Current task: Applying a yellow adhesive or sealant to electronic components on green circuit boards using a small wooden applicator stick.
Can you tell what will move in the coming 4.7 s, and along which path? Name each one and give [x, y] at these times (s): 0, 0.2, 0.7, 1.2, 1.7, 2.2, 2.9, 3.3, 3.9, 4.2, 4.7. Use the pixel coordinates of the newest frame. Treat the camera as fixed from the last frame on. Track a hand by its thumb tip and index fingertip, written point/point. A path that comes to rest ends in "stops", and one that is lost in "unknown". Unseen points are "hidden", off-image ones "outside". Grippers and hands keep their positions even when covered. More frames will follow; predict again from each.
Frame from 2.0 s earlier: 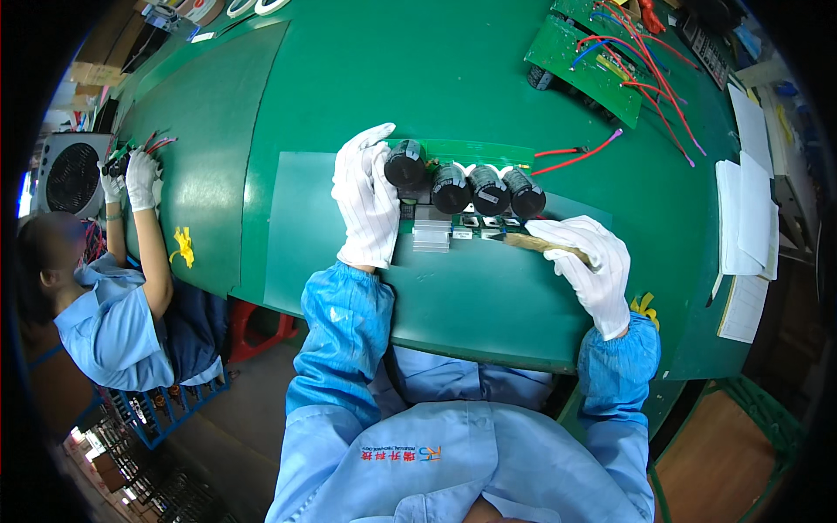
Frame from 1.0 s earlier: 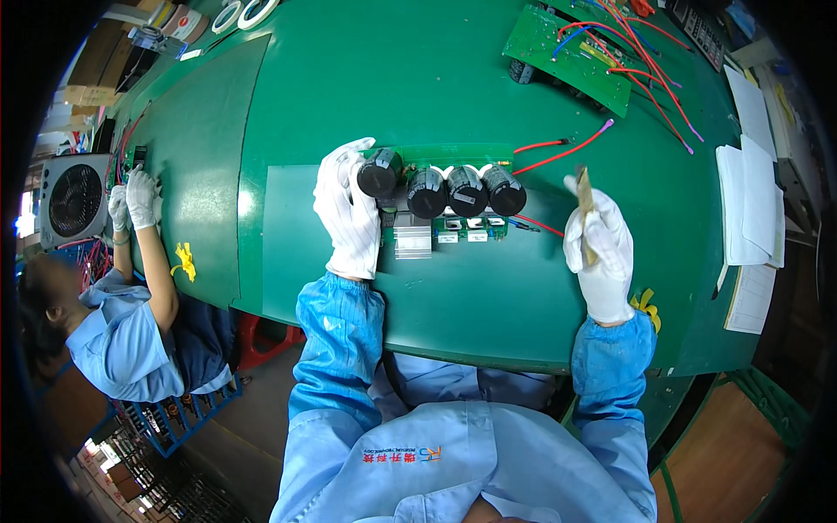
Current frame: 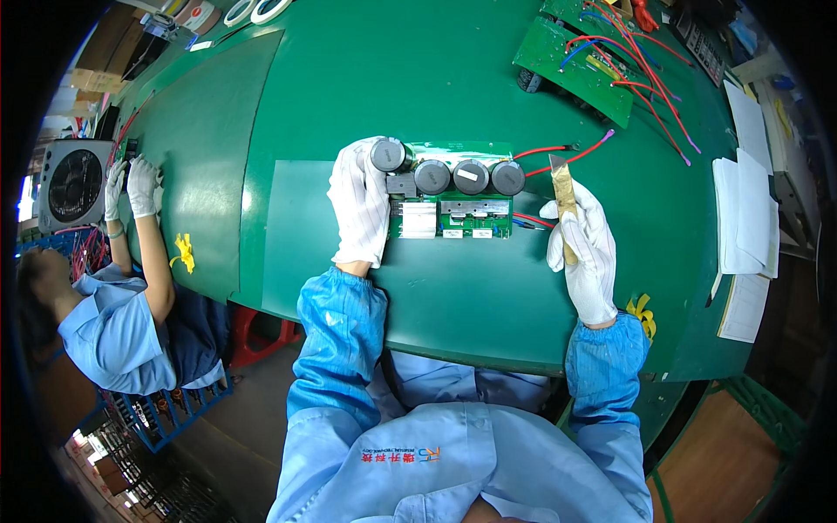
green circuit board with capacitors and wires: [450, 191] [452, 191] [458, 201] [464, 222] [458, 236] [456, 235] [471, 235] [483, 250] [487, 249] [489, 265] [484, 273]
small tan applicator stick with blade tip: [565, 205] [572, 208] [550, 180] [560, 201] [547, 214] [560, 187] [418, 288] [492, 268] [546, 328] [604, 285] [554, 254]
left hand: [374, 156]/[378, 147] [379, 158]/[381, 140] [375, 170]/[379, 152] [387, 192]/[392, 179] [412, 258]/[409, 208] [398, 192]/[403, 209] [404, 184]/[405, 218] [422, 200]/[428, 211] [426, 207]/[428, 201] [419, 227]/[421, 199] [422, 236]/[423, 209]
right hand: [574, 212]/[565, 181] [571, 208]/[556, 179] [539, 192]/[532, 183] [546, 220]/[535, 209] [542, 234]/[532, 217] [560, 205]/[541, 208] [464, 282]/[465, 271] [505, 275]/[529, 266] [554, 329]/[552, 286] [594, 281]/[600, 250] [550, 262]/[562, 216]

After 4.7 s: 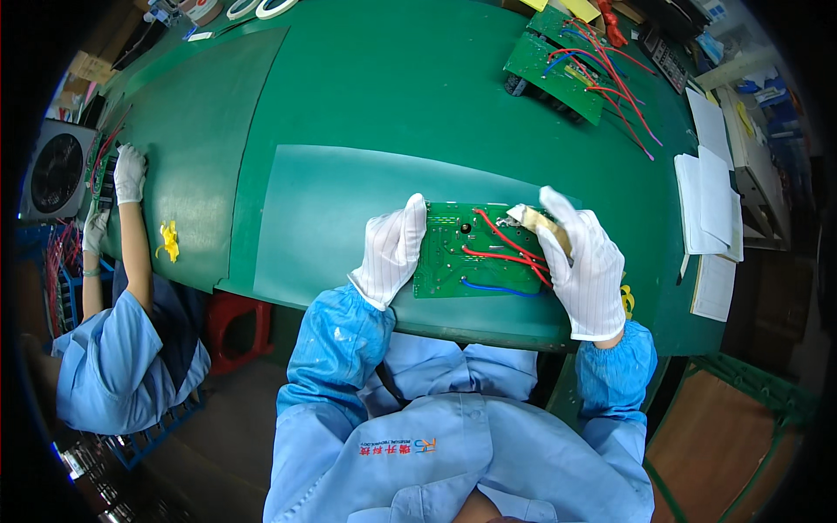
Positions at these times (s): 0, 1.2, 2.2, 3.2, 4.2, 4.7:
green circuit board with capacitors and wires: [479, 250] [472, 250] [477, 249] [477, 243] [478, 237] [471, 230]
small tan applicator stick with blade tip: [543, 226] [524, 232] [494, 194] [478, 188] [568, 293] [537, 290]
left hand: [417, 220]/[426, 189] [422, 218]/[427, 191] [425, 219]/[431, 190] [418, 214]/[415, 180] [421, 209]/[424, 185] [413, 200]/[418, 204]
right hand: [538, 236]/[548, 192] [518, 236]/[516, 205] [513, 188]/[497, 181] [502, 180]/[480, 172] [553, 288]/[562, 262] [528, 291]/[536, 263]

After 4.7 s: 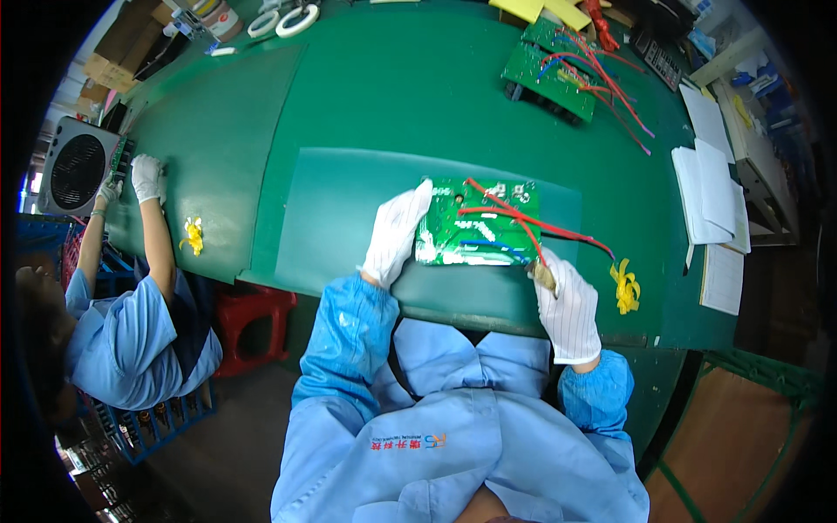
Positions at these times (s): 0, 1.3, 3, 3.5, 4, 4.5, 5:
green circuit board with capacitors and wires: [479, 222] [489, 153] hidden hidden hidden hidden [360, 35]
small tan applicator stick with blade tip: [543, 276] [497, 153] hidden hidden hidden hidden hidden
green circuit board with capacitors and wires: hidden hidden [573, 512] [573, 512] [570, 503] [640, 488] [625, 195]
left hand: [425, 194]/[429, 200] [468, 200]/[459, 107] [393, 46]/[385, 21] [612, 143]/[635, 113] [646, 245]/[673, 235] [602, 256]/[630, 249] [559, 325]/[586, 326]
right hand: [535, 278]/[541, 250] [485, 161]/[481, 174] [599, 454]/[604, 447] [552, 502]/[549, 499] [569, 504]/[572, 496] [644, 485]/[643, 473] [684, 155]/[664, 162]

